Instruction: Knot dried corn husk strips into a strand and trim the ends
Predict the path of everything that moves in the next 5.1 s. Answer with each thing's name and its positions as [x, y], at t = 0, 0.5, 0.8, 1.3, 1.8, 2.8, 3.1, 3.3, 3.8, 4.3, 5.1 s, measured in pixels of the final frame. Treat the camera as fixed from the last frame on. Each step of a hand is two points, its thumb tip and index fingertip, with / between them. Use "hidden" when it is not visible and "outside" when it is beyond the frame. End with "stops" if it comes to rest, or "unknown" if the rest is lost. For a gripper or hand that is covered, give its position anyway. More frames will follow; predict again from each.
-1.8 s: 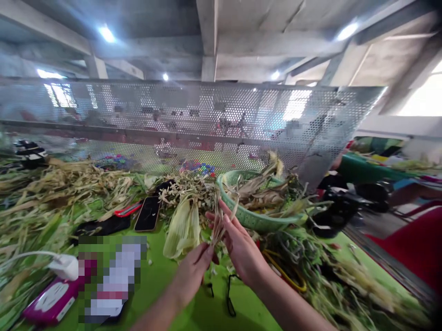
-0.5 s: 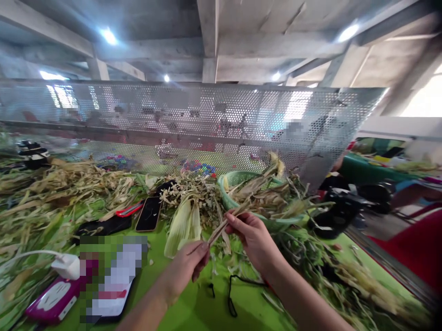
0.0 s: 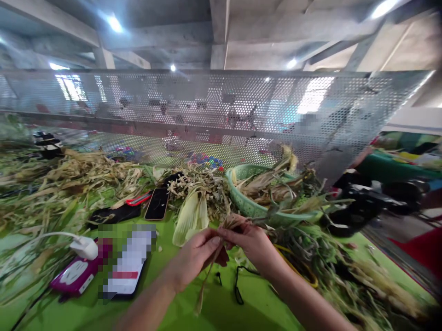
bundle of dried corn husk strips: [222, 237] [198, 219] [178, 217] [179, 215] [186, 218] [194, 213] [188, 209] [183, 207] [209, 220] [221, 226] [201, 216]
left hand: [221, 236]/[230, 243] [202, 219]/[206, 223] [181, 208]/[183, 211] [183, 209]/[186, 214] [187, 212]/[191, 217] [197, 219]/[200, 231] [192, 216]/[196, 224] [187, 213]/[188, 219] [209, 225]/[209, 240] [218, 233]/[223, 244] [202, 221]/[203, 234]
right hand: [219, 227]/[226, 239] [216, 227]/[213, 217] [202, 256]/[208, 264] [200, 266]/[208, 268] [200, 252]/[198, 259] [205, 249]/[208, 260] [203, 247]/[203, 257] [207, 246]/[206, 260] [213, 234]/[205, 228] [217, 228]/[218, 234] [246, 265]/[244, 267]

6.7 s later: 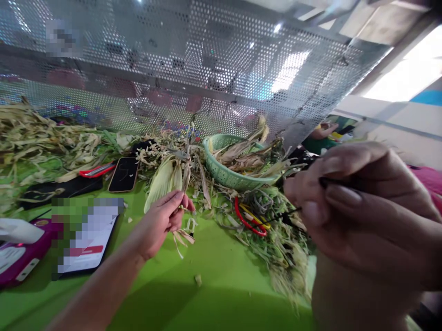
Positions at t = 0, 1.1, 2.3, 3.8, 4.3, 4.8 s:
bundle of dried corn husk strips: [186, 182] [199, 183] [183, 181] [167, 180] [173, 178] [182, 179]
long black string: [294, 211] [192, 201] [215, 212] [197, 208] [179, 191] [186, 198]
left hand: [185, 195]/[187, 207] [195, 200]/[196, 213] [180, 194]/[185, 203] [183, 192]/[184, 200] [178, 187]/[181, 196] [181, 188]/[186, 190]
right hand: [325, 181]/[341, 169] [201, 204]/[199, 200] [254, 224]/[248, 214] [268, 182]/[265, 170] [188, 195]/[193, 199] [197, 198]/[196, 203]

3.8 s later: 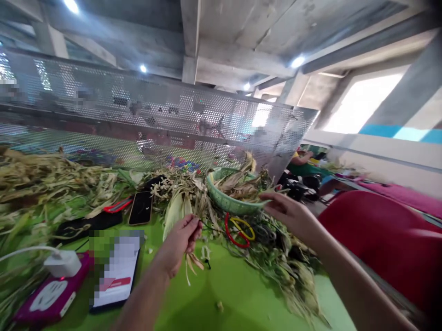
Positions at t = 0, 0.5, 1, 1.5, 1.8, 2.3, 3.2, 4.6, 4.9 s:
bundle of dried corn husk strips: [189, 210] [192, 207] [198, 208] [204, 216] [209, 220] [224, 255] [189, 212] [195, 209] [198, 210]
long black string: [215, 230] [201, 217] [204, 224] [206, 225] [210, 226] [226, 243] [200, 229] [204, 220] [201, 222]
left hand: [202, 218]/[202, 225] [198, 214]/[199, 223] [200, 215]/[201, 217] [204, 220]/[207, 228] [208, 225]/[208, 236] [217, 251]/[214, 266] [193, 220]/[194, 230] [197, 215]/[198, 224] [198, 217]/[197, 226]
right hand: [263, 206]/[259, 197] [206, 220]/[209, 225] [211, 223]/[210, 228] [214, 221]/[214, 226] [216, 222]/[217, 225] [239, 223]/[239, 228] [203, 244]/[215, 253] [209, 223]/[213, 223] [208, 226]/[214, 235]

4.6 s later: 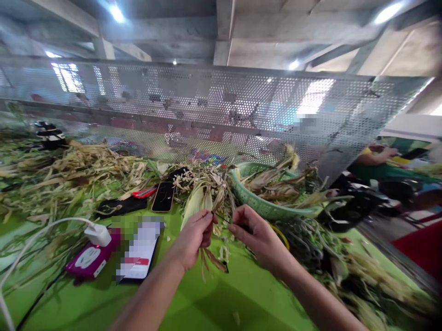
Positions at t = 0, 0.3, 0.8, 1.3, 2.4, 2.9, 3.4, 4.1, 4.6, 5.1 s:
bundle of dried corn husk strips: [214, 206] [217, 207] [224, 233] [215, 205] [206, 199] [226, 214] [224, 221] [214, 204] [191, 193] [221, 214]
long black string: [222, 219] [220, 221] [226, 234] [228, 218] [221, 237] [223, 228] [228, 242] [223, 237] [223, 220] [220, 227]
left hand: [215, 213]/[216, 222] [216, 215]/[214, 224] [221, 233]/[219, 243] [215, 213]/[217, 219] [207, 207]/[207, 211] [219, 218]/[223, 219] [218, 223]/[222, 226] [211, 210]/[212, 214] [193, 200]/[195, 204] [219, 217]/[222, 222]
right hand: [228, 224]/[233, 225] [227, 226]/[234, 239] [236, 236]/[237, 243] [240, 224]/[246, 230] [252, 224]/[244, 206] [222, 230]/[219, 224] [225, 232]/[225, 239] [228, 234]/[229, 241] [246, 236]/[240, 222] [223, 229]/[226, 219]

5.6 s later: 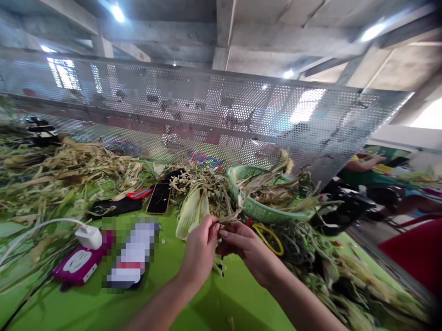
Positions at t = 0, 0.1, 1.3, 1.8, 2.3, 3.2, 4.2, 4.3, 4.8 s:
bundle of dried corn husk strips: [225, 219] [224, 219] [225, 232] [222, 239] [221, 240] [222, 242] [223, 244] [223, 244] [209, 247]
long black string: [220, 230] [219, 229] [233, 241] [234, 243] [234, 244] [234, 245] [233, 246] [233, 246] [223, 235]
left hand: [217, 225]/[221, 227] [215, 224]/[219, 226] [216, 243]/[227, 229] [222, 234]/[225, 234] [220, 239]/[226, 231] [222, 237]/[228, 235] [226, 234]/[223, 234] [226, 232]/[223, 232] [222, 231]/[217, 229]
right hand: [221, 230]/[218, 229] [222, 227]/[219, 226] [231, 222]/[227, 227] [228, 225]/[227, 233] [228, 226]/[228, 234] [228, 226]/[229, 235] [226, 229]/[232, 239] [226, 229]/[231, 239] [229, 239]/[231, 244]

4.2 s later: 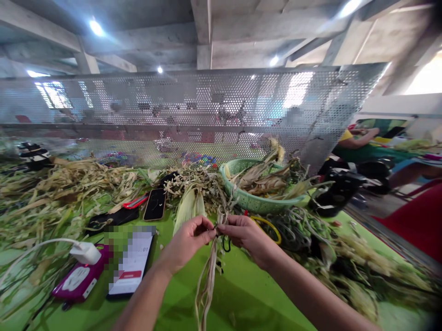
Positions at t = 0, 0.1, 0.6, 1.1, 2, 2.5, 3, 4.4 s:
bundle of dried corn husk strips: [215, 241] [215, 241] [204, 246] [211, 248] [213, 244] [214, 244] [208, 244] [210, 241]
long black string: [225, 242] [225, 242] [217, 232] [214, 237] stops
right hand: [217, 226]/[225, 234] [217, 226]/[223, 235] [222, 235]/[226, 240] [216, 233]/[220, 242] [222, 235]/[219, 237] [220, 234]/[219, 233] [218, 232]/[219, 236] [219, 229]/[220, 230]

